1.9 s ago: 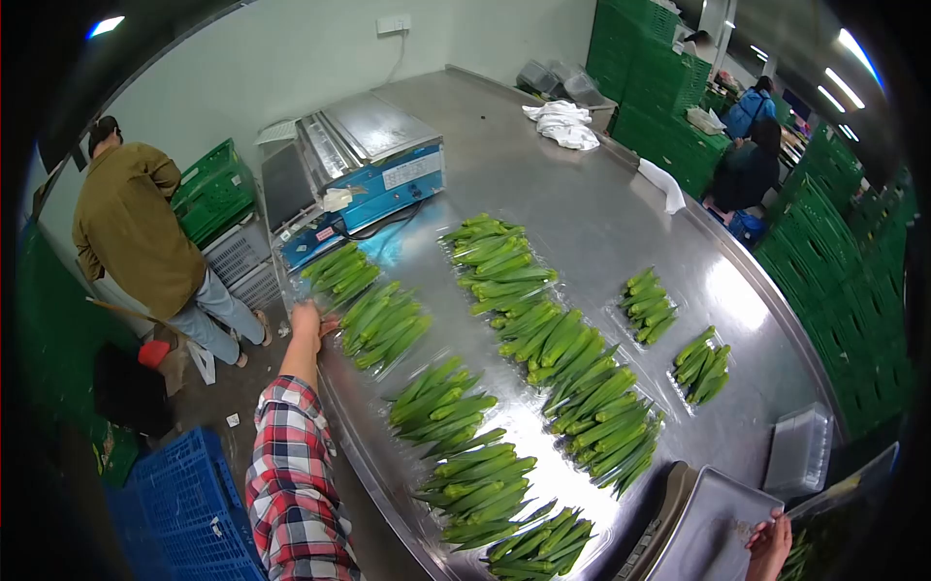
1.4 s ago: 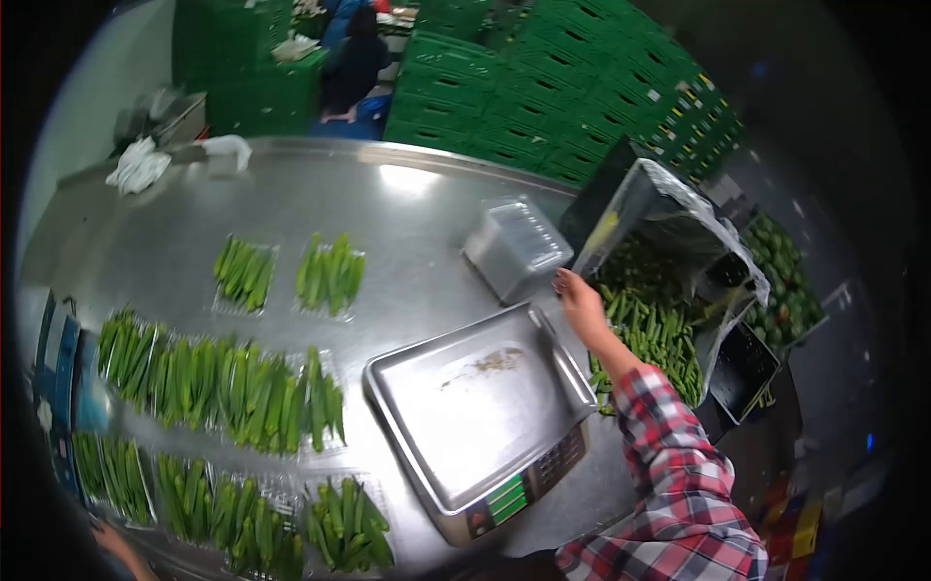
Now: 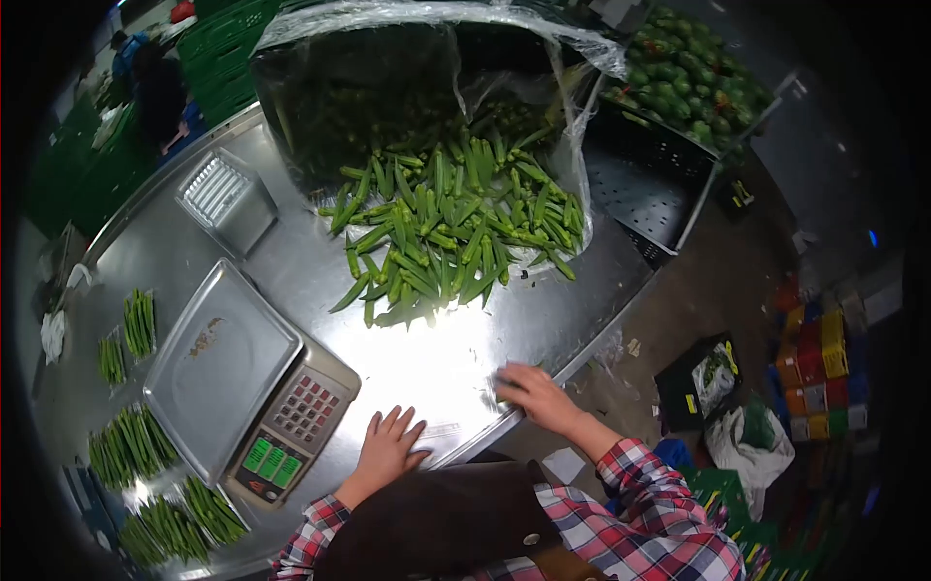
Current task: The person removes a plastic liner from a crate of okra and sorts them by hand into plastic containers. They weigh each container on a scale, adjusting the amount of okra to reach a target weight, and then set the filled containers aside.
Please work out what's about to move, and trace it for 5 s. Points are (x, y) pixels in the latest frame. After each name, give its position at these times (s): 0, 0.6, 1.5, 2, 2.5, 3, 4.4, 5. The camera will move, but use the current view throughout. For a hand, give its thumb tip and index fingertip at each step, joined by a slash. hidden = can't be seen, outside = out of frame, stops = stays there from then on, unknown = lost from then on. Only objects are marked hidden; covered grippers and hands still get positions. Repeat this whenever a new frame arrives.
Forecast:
clear plastic okra tray: (454, 411) (465, 369) (441, 390) (438, 392) (439, 400) (441, 395) (427, 398) (430, 401)
handful of okra pods: hidden hidden hidden (413, 246) (427, 246) (491, 324) (427, 413) (442, 414)
left hand: (425, 452)/(423, 425) (427, 377)/(417, 359) (425, 417)/(401, 385) (439, 414)/(431, 375) (417, 419)/(421, 396) (440, 379)/(423, 337) (396, 388)/(401, 369) (431, 430)/(436, 405)
right hand: (520, 400)/(498, 389) (484, 284)/(461, 276) (429, 297)/(444, 259) (425, 297)/(424, 242) (454, 265)/(449, 235) (490, 345)/(492, 320) (489, 388)/(478, 377) (454, 322)/(443, 314)

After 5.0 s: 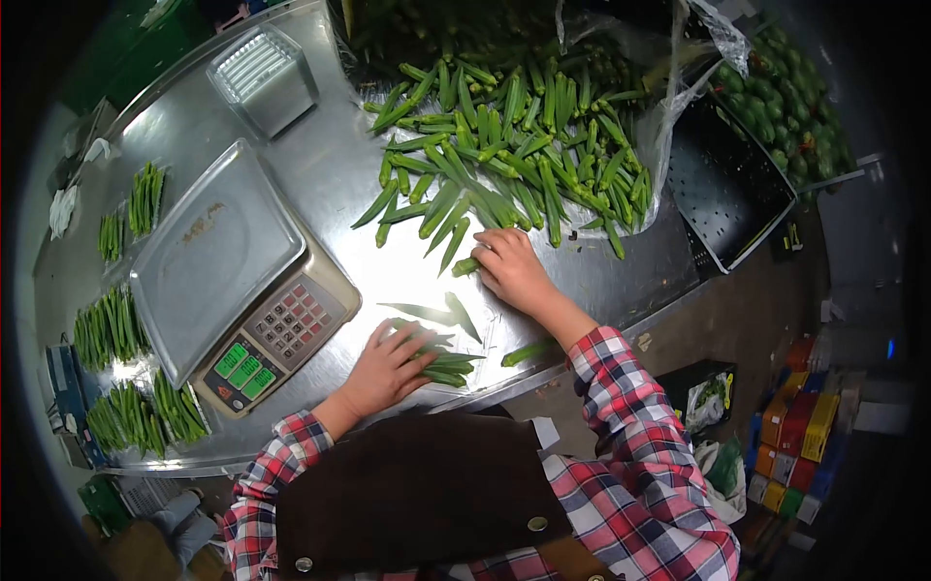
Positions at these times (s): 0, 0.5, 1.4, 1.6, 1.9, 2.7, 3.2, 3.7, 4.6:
clear plastic okra tray: (432, 346) (422, 351) (428, 350) (427, 350) (427, 348) (426, 343) (431, 346) (329, 279) (248, 240)
okra pod: hidden hidden hidden hidden hidden hidden (447, 379) (447, 379) (396, 363)
left hand: (423, 380)/(438, 354) (439, 363)/(445, 332) (414, 357)/(408, 322) (420, 368)/(412, 326) (410, 359)/(401, 325) (368, 376)/(352, 355) (380, 388)/(373, 358) (272, 363)/(254, 330) (172, 257)/(171, 233)
right hand: (485, 266)/(475, 254) (450, 208)/(443, 192) (436, 248)/(430, 239) (436, 228)/(432, 222) (440, 225)/(439, 212) (427, 371)/(428, 351) (493, 329)/(505, 319) (411, 248)/(414, 247) (408, 358)/(397, 346)

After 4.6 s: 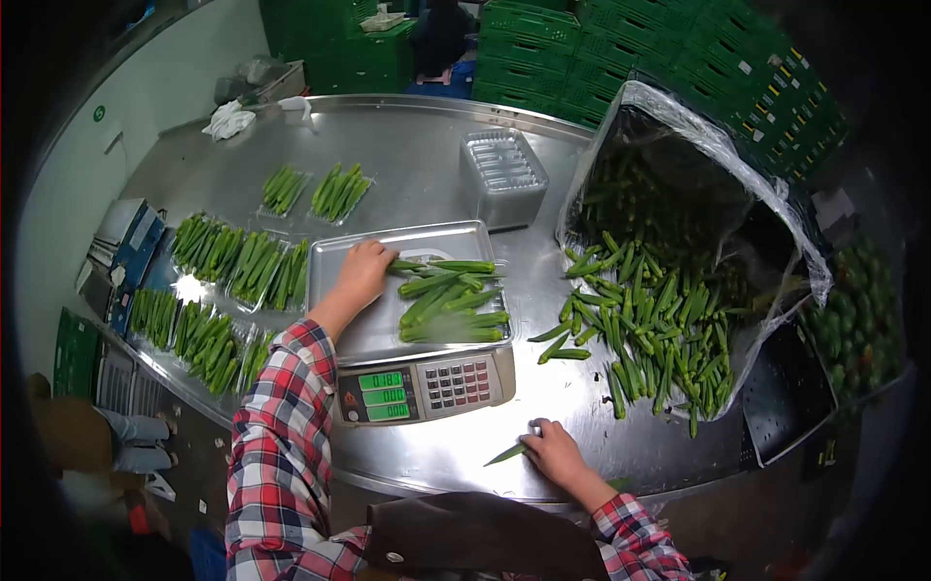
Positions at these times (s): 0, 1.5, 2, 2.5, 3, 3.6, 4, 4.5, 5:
clear plastic okra tray: (449, 301) (449, 302) (449, 302) (449, 302) (449, 302) (449, 302) (458, 312) (328, 315) (159, 325)
okra pod: hidden hidden hidden hidden (480, 429) (481, 463) (481, 463) (481, 463) hidden
left hand: (378, 267)/(390, 248) (328, 373)/(326, 360) (318, 399)/(312, 387) (353, 398)/(350, 385) (339, 393)/(338, 382) (322, 375)/(322, 362) (404, 320)/(391, 296) (271, 328)/(288, 321) (149, 357)/(154, 349)
right hand: (527, 453)/(524, 441) (551, 337)/(553, 318) (551, 327)/(552, 318) (482, 291)/(485, 280) (504, 432)/(500, 418) (525, 325)/(532, 321) (528, 330)/(532, 330) (395, 320)/(402, 316) (341, 314)/(345, 316)

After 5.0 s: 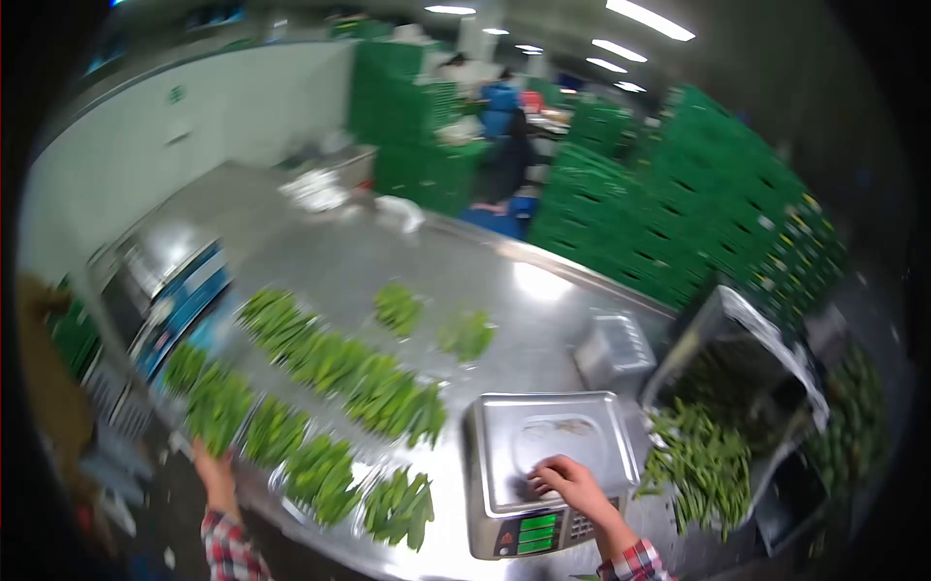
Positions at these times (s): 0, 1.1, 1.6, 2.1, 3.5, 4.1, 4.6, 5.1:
clear plastic okra tray: hidden hidden hidden (657, 352) outside (651, 570) (648, 562) (643, 562)
okra pod: (574, 573) (574, 573) (574, 573) (574, 573) (574, 573) (574, 573) (574, 573) outside

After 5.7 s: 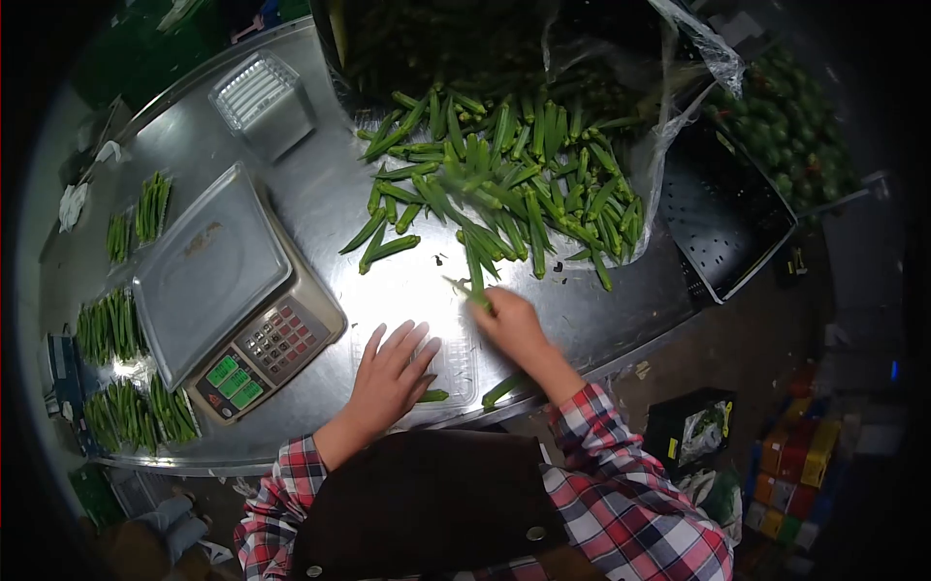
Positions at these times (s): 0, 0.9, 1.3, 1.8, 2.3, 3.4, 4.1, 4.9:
curved okra pod: (502, 389) (502, 389) (502, 389) (502, 389) (502, 389) (502, 389) (502, 389) (490, 367)
left hand: (425, 380)/(435, 346) (421, 380)/(425, 354) (439, 348)/(453, 314) (424, 320)/(434, 320) (433, 303)/(447, 300) (475, 301)/(481, 290) (393, 388)/(375, 337) (453, 372)/(455, 344)
right hand: (468, 314)/(480, 311) (488, 269)/(506, 268) (467, 323)/(476, 320) (523, 255)/(533, 252) (486, 260)/(504, 258) (531, 260)/(541, 260) (470, 331)/(472, 319) (510, 386)/(507, 370)

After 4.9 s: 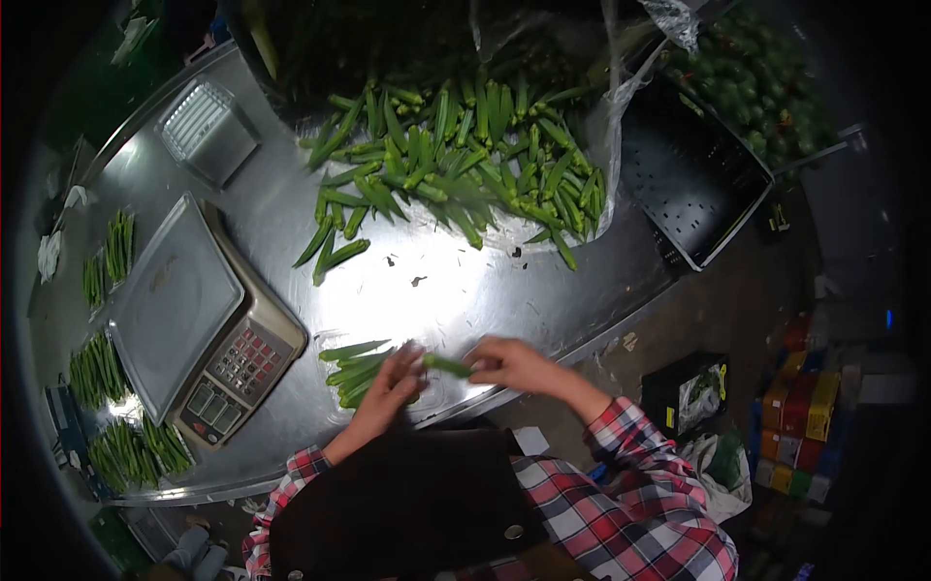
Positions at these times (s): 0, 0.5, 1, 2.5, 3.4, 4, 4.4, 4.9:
clear plastic okra tray: (381, 373) (381, 373) (381, 373) (380, 376) (381, 372) (384, 368) (377, 362) (225, 309)
curved okra pod: (451, 366) (417, 333) (413, 309) hidden hidden hidden hidden hidden
left hand: (411, 377)/(412, 346) (417, 299)/(429, 286) (408, 277)/(414, 266) (390, 412)/(375, 361) (338, 406)/(310, 378) (329, 407)/(319, 388) (325, 407)/(312, 387) (202, 427)/(200, 412)
right hand: (473, 384)/(469, 367) (515, 225)/(522, 220) (460, 202)/(469, 191) (414, 297)/(401, 285) (478, 241)/(490, 235) (412, 343)/(415, 328) (429, 350)/(433, 343) (245, 296)/(252, 290)

